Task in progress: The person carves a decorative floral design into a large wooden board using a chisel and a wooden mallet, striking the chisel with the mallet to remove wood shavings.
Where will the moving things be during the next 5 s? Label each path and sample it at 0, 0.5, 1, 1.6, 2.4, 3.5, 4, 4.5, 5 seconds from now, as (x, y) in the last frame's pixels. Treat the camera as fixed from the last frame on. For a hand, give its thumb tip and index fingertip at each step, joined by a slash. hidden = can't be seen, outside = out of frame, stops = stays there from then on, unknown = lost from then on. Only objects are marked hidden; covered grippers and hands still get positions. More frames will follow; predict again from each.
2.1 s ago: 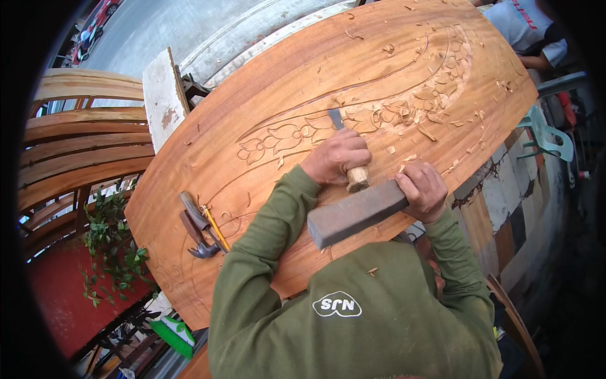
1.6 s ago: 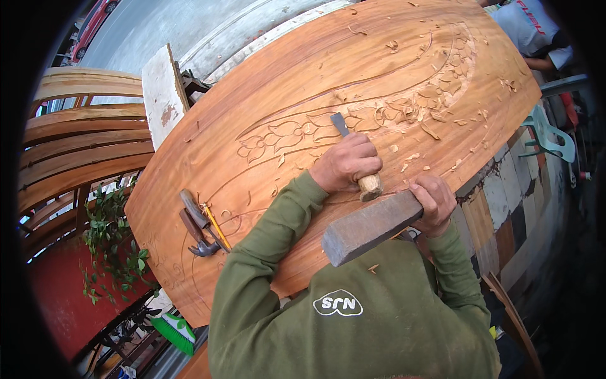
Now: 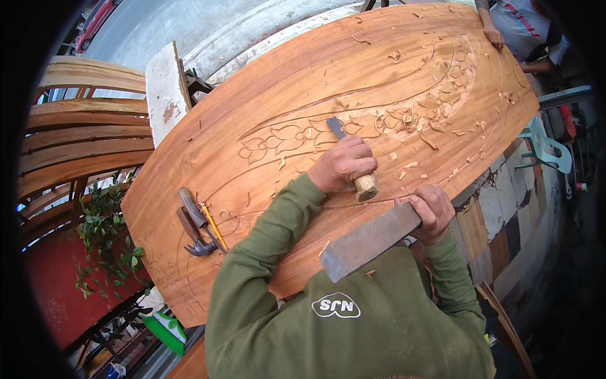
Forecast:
wood-handled chisel: (350, 158) (349, 152) (347, 156) (334, 149) (342, 153) (340, 158) (337, 154) (334, 154) (336, 160)
dark wooden block mallet: (373, 238) (368, 200) (367, 221) (356, 192) (364, 199) (370, 215) (360, 201) (352, 203) (365, 218)
left hand: (368, 176)/(369, 170) (366, 174)/(364, 165) (362, 176)/(362, 167) (356, 159)/(351, 157) (362, 178)/(362, 169) (358, 179)/(356, 169) (358, 178)/(355, 167) (352, 174)/(350, 166) (353, 181)/(352, 172)
right hand: (399, 202)/(415, 198) (394, 188)/(407, 176) (395, 190)/(402, 181) (394, 188)/(400, 170) (399, 188)/(403, 173) (394, 197)/(409, 180) (394, 184)/(400, 176) (385, 185)/(391, 177) (391, 195)/(406, 181)

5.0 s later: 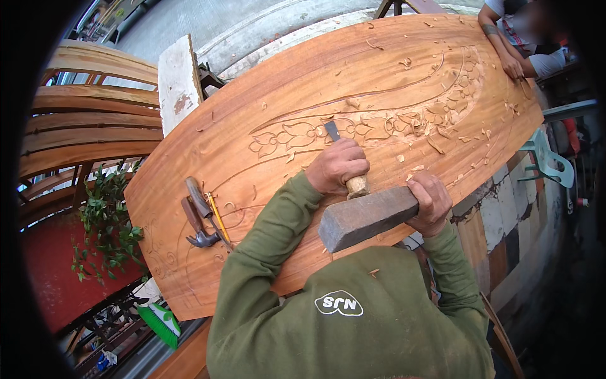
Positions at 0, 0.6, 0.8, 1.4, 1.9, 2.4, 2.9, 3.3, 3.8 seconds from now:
wood-handled chisel: (345, 159) (339, 154) (338, 151) (302, 127) (302, 121) (306, 118) (312, 124) (332, 110) (342, 127)
dark wooden block mallet: (371, 216) (364, 224) (353, 199) (346, 190) (472, 146) (461, 141) (475, 155) (460, 153) (441, 141)
left hand: (360, 180)/(360, 171) (359, 170)/(356, 163) (353, 176)/(353, 165) (326, 145)/(323, 136) (323, 119)/(321, 113) (329, 117)/(331, 103) (334, 123)/(342, 110) (336, 112)/(339, 99) (349, 133)/(350, 114)
right hand: (397, 196)/(412, 182) (392, 186)/(402, 174) (389, 185)/(393, 172) (386, 180)/(391, 164) (434, 165)/(453, 161) (431, 163)/(452, 157) (436, 167)/(455, 165) (429, 170)/(452, 163) (424, 167)/(445, 152)

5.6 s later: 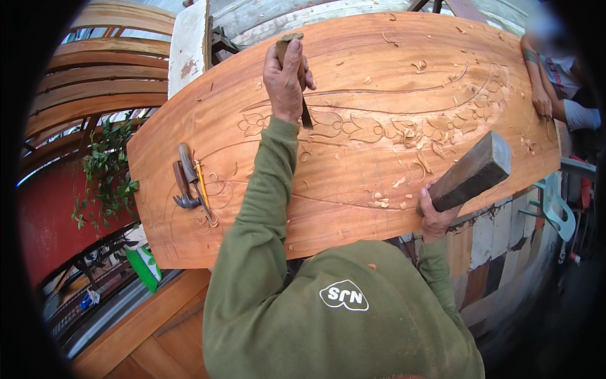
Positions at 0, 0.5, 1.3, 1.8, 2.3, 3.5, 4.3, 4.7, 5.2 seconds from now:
wood-handled chisel: (297, 81) (314, 63) (323, 68) (325, 70) (314, 63) (329, 64) (335, 68) (309, 62) (323, 66)
dark wooden block mallet: (467, 174) (488, 74) (365, 19) (345, 24) (381, 19) (412, 23) (353, 21) (388, 19) (370, 14)
left hand: (294, 44)/(296, 44) (323, 26)/(319, 31) (337, 34)/(331, 41) (338, 34)/(334, 42) (321, 21)/(330, 26) (330, 25)/(332, 27) (348, 34)/(344, 38) (315, 24)/(319, 30) (329, 30)/(329, 38)
right hand: (425, 191)/(452, 176) (456, 104)/(475, 84) (378, 34)/(359, 4) (381, 42)/(358, 11) (379, 35)/(378, 3) (389, 16)/outside (389, 39)/(371, 4) (384, 38)/(376, 1) (374, 34)/(357, 2)

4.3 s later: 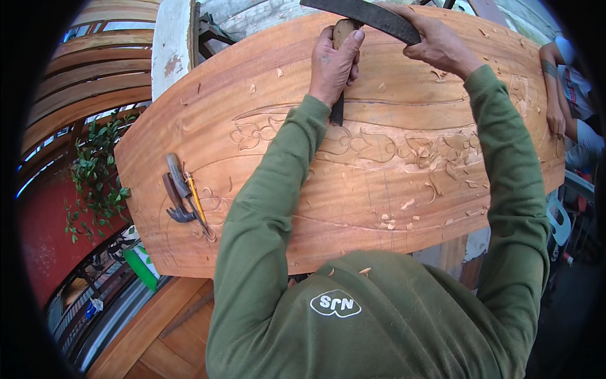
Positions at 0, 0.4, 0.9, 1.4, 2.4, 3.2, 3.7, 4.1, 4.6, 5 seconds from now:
wood-handled chisel: (342, 72) (313, 66) (327, 68) (342, 67) (357, 76) (367, 75) (369, 81) (351, 69) (349, 69) (354, 73)
dark wooden block mallet: (366, 14) (411, 18) (387, 9) (412, 23) (428, 33) (439, 37) (447, 39) (456, 50) (444, 28) (438, 24)
left hand: (360, 32)/(353, 34) (321, 20)/(325, 26) (337, 25)/(335, 34) (354, 22)/(350, 31) (380, 33)/(380, 38) (398, 44)/(388, 45) (404, 54)/(394, 52) (372, 23)/(377, 36) (370, 30)/(364, 35) (378, 36)/(372, 39)
right hand: (409, 41)/outside (404, 40)/outside (392, 34)/outside (411, 43)/outside (436, 66)/(439, 24) (444, 70)/(441, 30) (444, 72)/(447, 32) (446, 79)/(461, 43) (424, 33)/outside (426, 49)/(419, 7)

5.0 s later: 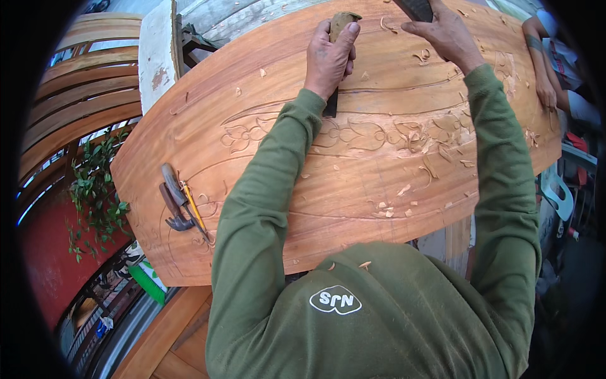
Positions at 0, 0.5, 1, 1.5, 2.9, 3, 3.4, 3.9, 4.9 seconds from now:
wood-handled chisel: (337, 64) (339, 68) (334, 66) (338, 68) (359, 72) (362, 73) (379, 85) (355, 69) (365, 72)
dark wooden block mallet: (416, 9) (425, 35) (435, 30) (395, 1) (445, 25) (455, 30) (451, 47) (481, 72) (479, 40)
left hand: (357, 26)/(351, 30) (358, 28)/(353, 33) (345, 23)/(339, 29) (356, 27)/(347, 33) (384, 34)/(383, 37) (390, 39)/(389, 41) (417, 64)/(413, 66) (388, 35)/(391, 47) (395, 43)/(395, 42)
right hand: (406, 34)/outside (423, 68)/(429, 25) (418, 47)/(434, 6) (400, 28)/outside (435, 48)/(442, 3) (443, 50)/(455, 8) (450, 85)/(465, 52) (461, 103)/(479, 78) (451, 54)/(479, 32)

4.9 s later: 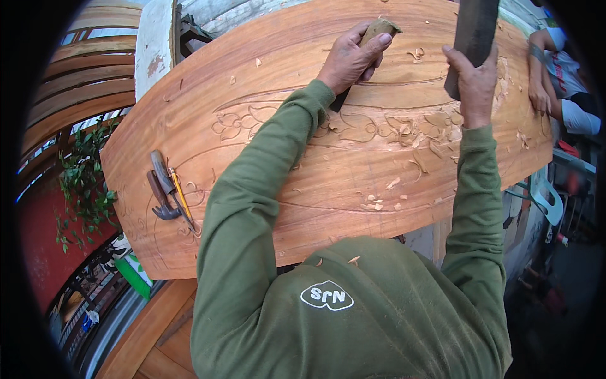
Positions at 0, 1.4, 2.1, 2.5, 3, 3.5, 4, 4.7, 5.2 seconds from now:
wood-handled chisel: (359, 64) (309, 160) (401, 205) (336, 216) (368, 231) (388, 179) (388, 155) (385, 155) (388, 150)
dark wooden block mallet: (473, 40) (497, 184) (511, 173) (508, 172) (496, 228) (453, 263) (493, 255) (439, 191) (478, 206)
left hand: (391, 37)/(390, 38) (332, 159)/(342, 136) (413, 217)/(431, 202) (357, 209)/(368, 186) (401, 252)/(417, 236) (418, 209)/(419, 192) (419, 177)/(421, 162) (416, 179)/(416, 162) (417, 175)/(418, 157)
right hand: (445, 51)/(474, 33) (461, 181)/(486, 183) (486, 180)/(501, 172) (477, 178)/(496, 174) (465, 223)/(471, 218) (410, 268)/(437, 258) (450, 258)/(472, 247) (411, 220)/(445, 199) (433, 215)/(460, 200)

